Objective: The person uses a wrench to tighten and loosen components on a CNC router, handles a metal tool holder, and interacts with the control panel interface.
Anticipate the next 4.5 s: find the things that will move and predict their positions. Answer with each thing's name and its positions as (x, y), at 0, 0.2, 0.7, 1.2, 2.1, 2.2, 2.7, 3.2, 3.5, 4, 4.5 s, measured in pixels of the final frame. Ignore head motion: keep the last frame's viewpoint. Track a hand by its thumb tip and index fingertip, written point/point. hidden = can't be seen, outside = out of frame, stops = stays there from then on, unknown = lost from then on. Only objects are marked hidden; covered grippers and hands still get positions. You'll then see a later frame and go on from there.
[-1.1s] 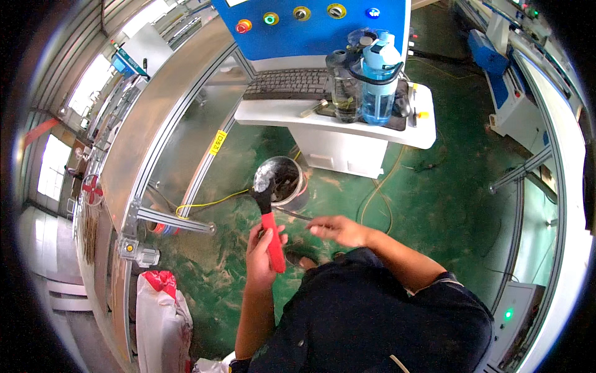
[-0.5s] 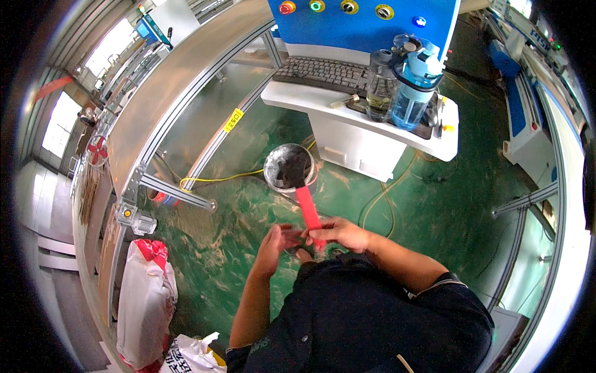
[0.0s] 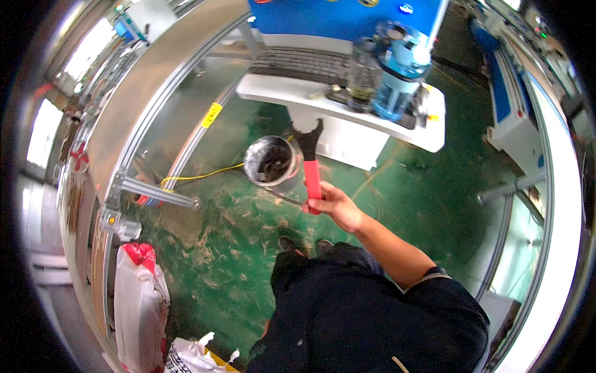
red-handled black spanner wrench: (311, 168) (331, 199) (401, 312) (421, 309) (481, 258) (481, 252) (498, 132) (496, 99) (494, 99) (466, 28) (472, 41)
thin metal wrench: (285, 199) (312, 208) hidden hidden hidden hidden hidden hidden hidden hidden hidden
left hand: (275, 313)/(272, 311) (263, 304)/(264, 304) (284, 255)/(284, 259) (333, 247)/(325, 251) (462, 140)/(457, 141) (471, 126)/(466, 127) (444, 99)/(443, 101) (444, 77)/(441, 79) (454, 34)/(453, 35) (430, 44)/(430, 45) (434, 11)/(431, 12)
right hand: (311, 204)/(305, 192) (332, 226)/(329, 218) (396, 320)/(397, 324) (417, 311)/(414, 318) (479, 251)/(474, 258) (476, 242)/(472, 249) (498, 132)/(498, 137) (495, 99)/(498, 103) (493, 99)/(494, 99) (467, 29)/(467, 31) (472, 41)/(473, 41)

